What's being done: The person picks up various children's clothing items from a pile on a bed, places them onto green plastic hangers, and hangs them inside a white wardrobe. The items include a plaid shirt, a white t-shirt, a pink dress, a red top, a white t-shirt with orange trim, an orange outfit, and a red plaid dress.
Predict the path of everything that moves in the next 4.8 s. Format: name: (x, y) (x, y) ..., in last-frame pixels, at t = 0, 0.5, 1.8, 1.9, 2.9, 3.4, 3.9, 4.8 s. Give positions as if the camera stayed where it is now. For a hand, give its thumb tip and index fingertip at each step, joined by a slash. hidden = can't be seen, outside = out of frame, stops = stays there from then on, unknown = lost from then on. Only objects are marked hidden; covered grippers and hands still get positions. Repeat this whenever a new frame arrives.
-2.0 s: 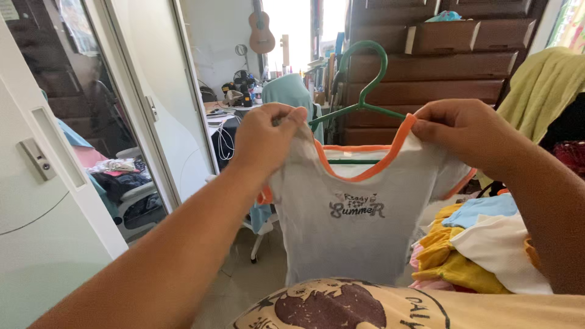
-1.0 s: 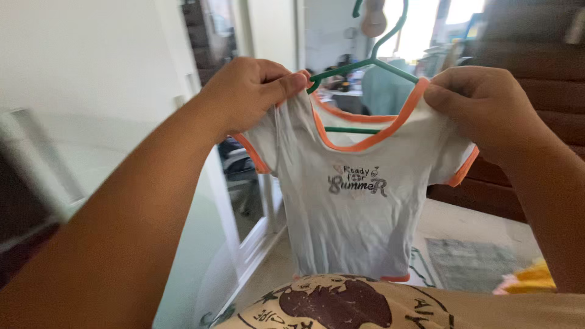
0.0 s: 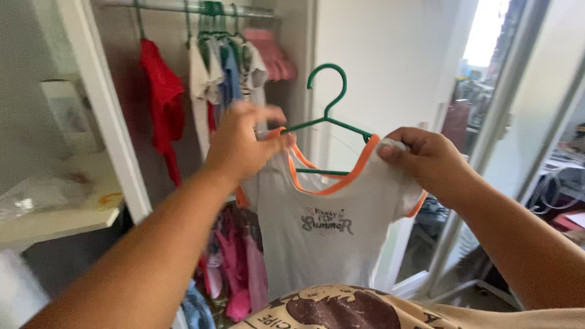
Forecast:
white onesie with orange trim: (324, 224) (266, 169) (287, 179) (283, 179) (230, 121) (219, 120) (222, 125) (243, 127)
green plastic hanger: (326, 118) (304, 17) (281, 55) (270, 59) (203, 20) (195, 30) (197, 37) hidden
left hand: (294, 134)/(275, 111) (220, 245)/(211, 245) (163, 69)/(184, 53) (150, 68)/(169, 52) (181, 131)/(195, 106) (183, 132)/(197, 103) (194, 129)/(209, 106) (341, 223)/(338, 191)
right hand: (382, 146)/(380, 151) (354, 67)/(356, 72) (336, 85)/(342, 85) (324, 86)/(332, 86) (218, 33)/(225, 26) (216, 60)/(220, 48) (231, 95)/(221, 73) (354, 225)/(366, 188)

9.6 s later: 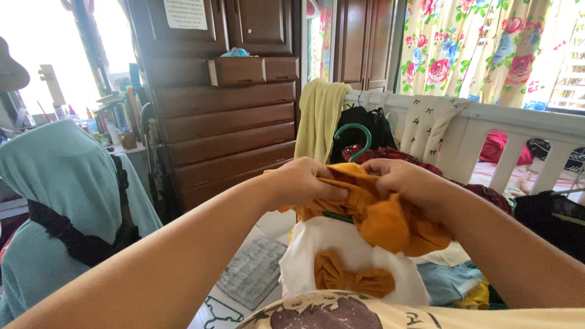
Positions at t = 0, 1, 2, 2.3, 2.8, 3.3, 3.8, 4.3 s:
white top with orange bow and straps: (352, 270) (366, 254) (349, 244) (330, 246) (358, 251) (350, 237) (364, 243) (375, 225)
orange shorts: (370, 206) (365, 173) (359, 153) (349, 170) (363, 155) (380, 151) (377, 102) (291, 215)
green plastic hanger: (355, 157) (367, 138) (344, 119) (342, 135) (355, 117) (356, 105) (355, 190) (389, 124)
left hand: (341, 195)/(338, 195) (346, 174)/(332, 135) (322, 144)/(314, 141) (319, 151)/(316, 146) (325, 137)/(314, 134) (353, 122)/(345, 119) (345, 12)/(343, 16) (322, 108)/(315, 105)
right hand: (379, 198)/(354, 183) (401, 168)/(375, 153) (396, 124)/(392, 121) (408, 171)/(393, 165) (413, 143)/(395, 145) (401, 128)/(374, 143) (387, 161)/(380, 146) (403, 156)/(396, 152)

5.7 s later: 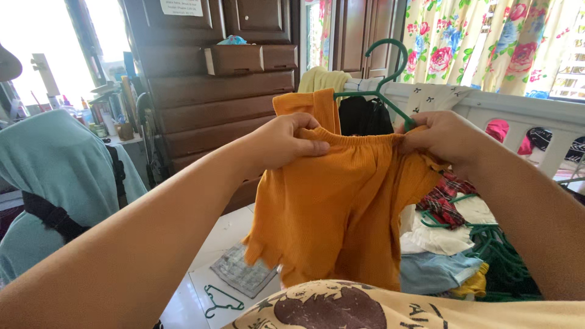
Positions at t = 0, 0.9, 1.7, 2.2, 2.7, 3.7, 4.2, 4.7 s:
white top with orange bow and straps: (407, 215) (424, 188) (406, 213) (400, 238) (379, 227) (323, 149) (330, 185) (378, 226)
orange shorts: (334, 206) (328, 180) (310, 221) (301, 238) (289, 236) (305, 223) (255, 228) (272, 214)
green plastic hanger: (378, 92) (438, 78) (431, 89) (395, 123) (364, 110) (288, 88) (316, 86) (394, 71)
left hand: (325, 148)/(320, 136) (338, 39)/(349, 31) (311, 111)/(312, 117) (296, 173)/(305, 166) (316, 144)/(312, 145) (256, 128)/(248, 128) (268, 128)/(268, 124) (309, 105)/(313, 101)
right hand: (401, 146)/(397, 139) (451, 115)/(446, 141) (452, 124)/(445, 133) (423, 147)/(431, 161) (401, 126)/(405, 122) (366, 184)/(366, 186) (386, 163)/(382, 159) (384, 153)/(376, 155)

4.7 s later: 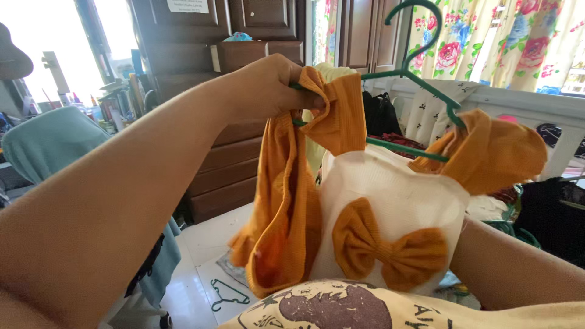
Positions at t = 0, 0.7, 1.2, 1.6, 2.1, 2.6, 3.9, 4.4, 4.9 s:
white top with orange bow and straps: (386, 228) (406, 238) (390, 206) (431, 228) (354, 216) (359, 245) (360, 216) (366, 213) (365, 223)
orange shorts: (279, 215) (269, 218) (286, 202) (294, 203) (274, 215) (288, 217) (289, 235) stops
green plastic hanger: (404, 72) (389, 84) (343, 44) (382, 35) (337, 97) (351, 127) (292, 107) (300, 98) (305, 108)
left hand: (318, 106)/(321, 102) (309, 115)/(300, 119) (277, 102)/(284, 106) (306, 102)/(312, 114) (282, 128)/(284, 136) (278, 144)/(283, 146) (260, 168)/(262, 166) (255, 169)/(253, 165) (264, 171)/(261, 168)
right hand: (392, 155)/(384, 157) (353, 223)/(345, 228) (349, 168)/(346, 167) (352, 156)/(349, 156) (351, 186)/(344, 174) (371, 157)/(371, 145) (418, 138)/(411, 102) (420, 121)/(419, 100) (416, 127)/(410, 125)

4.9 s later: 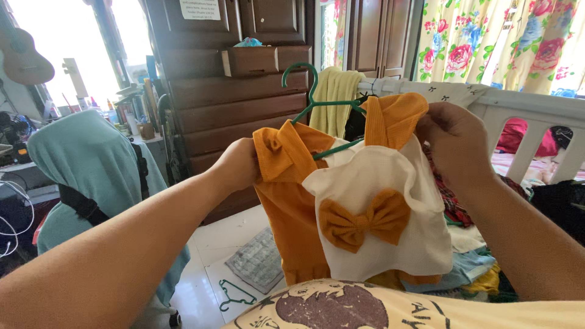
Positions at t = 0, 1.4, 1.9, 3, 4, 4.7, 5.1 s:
white top with orange bow and straps: (370, 215) (316, 262) (242, 226) outside outside hidden hidden
orange shorts: (294, 224) (224, 271) (176, 274) (141, 253) hidden hidden hidden
green plastic hanger: (312, 103) (265, 144) (156, 126) outside hidden hidden hidden
left hand: (273, 165)/(270, 163) (215, 196)/(221, 187) (115, 198)/(114, 195) outside unknown
right hand: (420, 120)/(414, 118) (363, 151)/(348, 154) (252, 195)/(266, 180) (20, 274)/outside outside unknown

